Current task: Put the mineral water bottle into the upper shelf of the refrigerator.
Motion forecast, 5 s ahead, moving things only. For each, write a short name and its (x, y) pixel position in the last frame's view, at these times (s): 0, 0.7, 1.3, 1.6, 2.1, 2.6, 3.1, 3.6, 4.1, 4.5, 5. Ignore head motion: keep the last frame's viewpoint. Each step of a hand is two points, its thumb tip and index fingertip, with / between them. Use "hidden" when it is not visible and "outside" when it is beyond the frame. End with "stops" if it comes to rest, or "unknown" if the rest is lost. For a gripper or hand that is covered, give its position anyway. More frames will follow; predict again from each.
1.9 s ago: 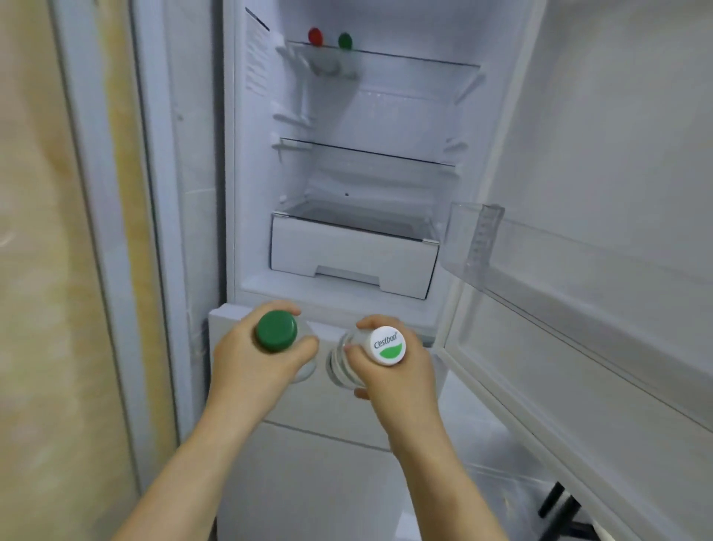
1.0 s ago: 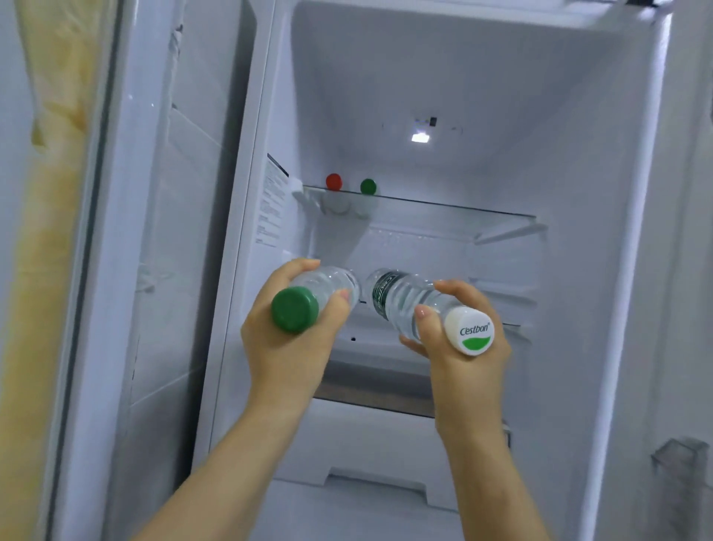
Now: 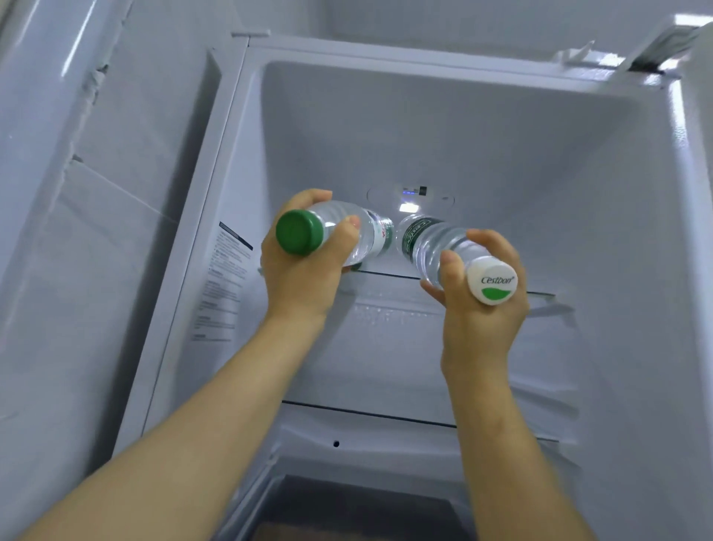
green-capped water bottle: (343, 232) (375, 239) (382, 243) (385, 250) (382, 259) (383, 269) (377, 273) (376, 276) stops
C'estbon bottle with white and green cap: (443, 252) (433, 247) (426, 255) (422, 260) (423, 262) (418, 271) (411, 276) (409, 280) stops
left hand: (357, 214)/(338, 190) (396, 221)/(383, 213) (405, 238)/(389, 228) (406, 248)/(393, 234) (408, 262)/(393, 236) (388, 239)/(390, 245) (373, 259)/(376, 259) (378, 253)/(371, 254) (379, 246)/(371, 251) (374, 248)/(374, 248) (364, 355)/(361, 340)
right hand: (444, 250)/(469, 230) (436, 225)/(445, 216) (423, 234)/(431, 231) (416, 245)/(424, 235) (409, 248)/(411, 237) (420, 245)/(420, 248) (411, 257)/(414, 258) (407, 260)/(414, 263) (411, 253)/(419, 250) (417, 259)/(422, 251) (401, 374)/(406, 353)

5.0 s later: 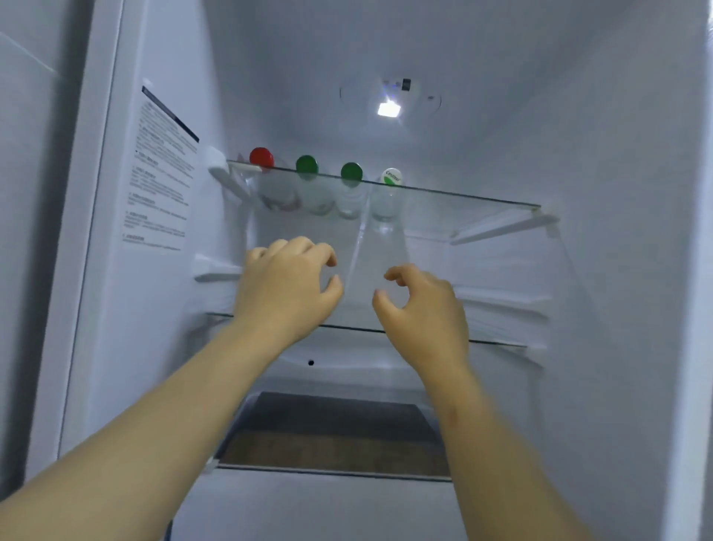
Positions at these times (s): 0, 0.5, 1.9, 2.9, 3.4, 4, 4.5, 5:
left hand: (338, 267)/(334, 253) (347, 446)/(336, 433) unknown
right hand: (378, 286)/(383, 266) (378, 451)/(382, 421) unknown

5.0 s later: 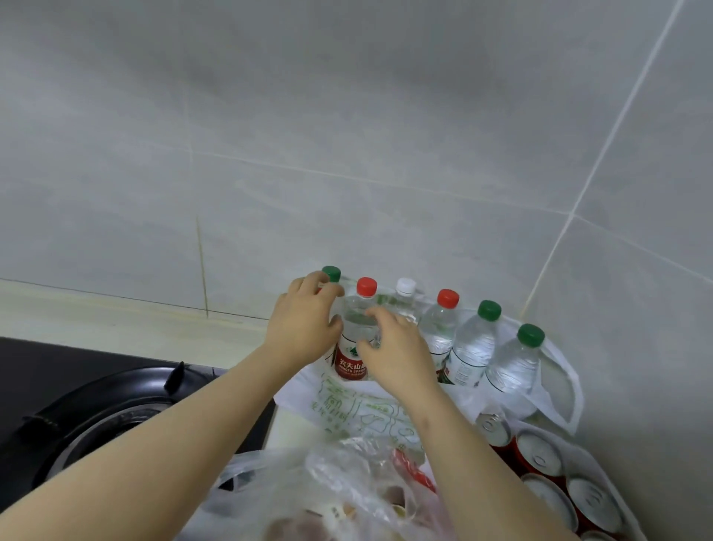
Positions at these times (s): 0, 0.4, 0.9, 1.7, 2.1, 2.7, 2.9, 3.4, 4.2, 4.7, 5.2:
red-capped water bottle: (316, 333) (316, 333) (322, 334) (315, 347) (310, 355) (305, 334) (270, 322) outside hidden hidden hidden
red-capped water bottle: (356, 332) (356, 332) (355, 343) (356, 351) (356, 360) (362, 338) (351, 323) (164, 348) hidden hidden hidden
left hand: (336, 310)/(339, 286) (324, 308)/(330, 301) (326, 311)/(320, 282) (344, 345)/(338, 335) (334, 352)/(323, 339) (325, 318)/(314, 291) (296, 310)/(278, 274) outside unknown
right hand: (361, 337)/(361, 305) (359, 292)/(365, 265) (359, 308)/(364, 294) (345, 336)/(347, 322) (349, 348)/(350, 332) (366, 325)/(371, 306) (355, 317)/(363, 296) (190, 346)/(185, 329) unknown

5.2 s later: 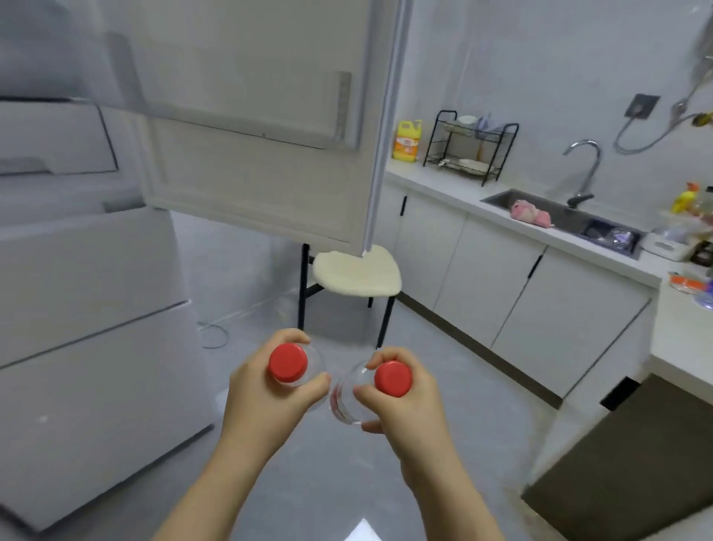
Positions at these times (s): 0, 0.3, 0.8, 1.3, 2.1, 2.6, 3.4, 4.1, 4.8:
red-capped water bottle: (305, 375) (160, 339) (21, 267) outside outside outside outside outside outside
red-capped water bottle: (360, 394) (220, 351) (94, 269) (20, 143) outside outside outside outside outside
left hand: (326, 378)/(316, 351) (184, 340)/(162, 314) (62, 259)/(21, 233) outside outside outside outside outside outside
right hand: (356, 393)/(363, 373) (203, 348)/(207, 326) (72, 262)/(66, 239) outside outside outside outside outside outside

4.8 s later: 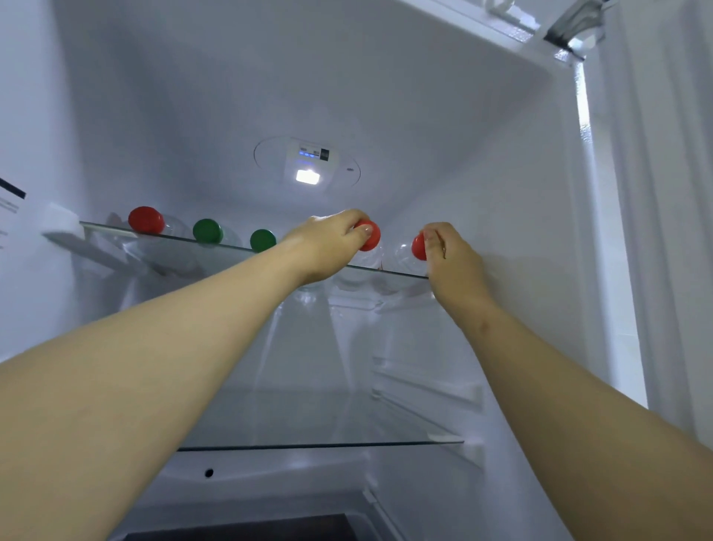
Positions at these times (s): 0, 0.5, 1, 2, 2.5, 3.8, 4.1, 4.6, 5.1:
red-capped water bottle: (362, 258) (352, 268) (354, 269) (351, 277) (351, 277) hidden hidden hidden hidden
red-capped water bottle: (408, 263) (391, 270) (393, 275) (389, 285) (389, 285) hidden hidden hidden hidden
left hand: (366, 220)/(371, 226) (358, 244)/(355, 250) (362, 254)/(358, 255) (344, 228)/(350, 212) (321, 430)/(326, 407) unknown
right hand: (432, 230)/(418, 235) (410, 246)/(401, 242) (399, 264)/(402, 263) (420, 253)/(422, 245) (381, 453)/(389, 411) unknown

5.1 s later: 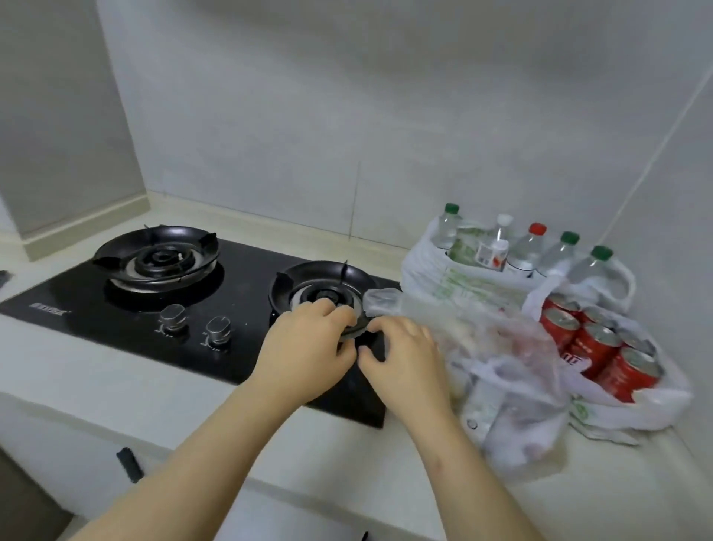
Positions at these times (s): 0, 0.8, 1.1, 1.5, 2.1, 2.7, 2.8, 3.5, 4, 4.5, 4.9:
green-capped water bottle: (444, 233) (444, 233) (444, 233) (444, 233) (446, 240) (447, 240) (446, 241) (446, 248) (447, 247) (447, 241) (454, 204)
white-capped clear bottle: (494, 247) (494, 247) (494, 247) (494, 247) (484, 259) (484, 259) (485, 260) (485, 262) (483, 263) (486, 259) (497, 225)
left hand: (349, 338)/(352, 325) (458, 235)/(459, 226) (461, 220)/(462, 214) (462, 214)/(469, 194) (457, 215)/(462, 203) (461, 225)/(456, 211) (460, 226)/(454, 212) (472, 244)/(457, 240) (464, 244)/(459, 237) (458, 234)/(452, 232) (459, 198)/(456, 186)
right hand: (363, 341)/(363, 317) (478, 253)/(475, 241) (478, 234)/(476, 227) (483, 227)/(482, 221) (488, 225)/(500, 211) (486, 235)/(490, 228) (486, 235)/(491, 229) (474, 239)/(482, 239) (471, 245)/(480, 239) (478, 243)/(485, 236) (492, 211)/(503, 201)

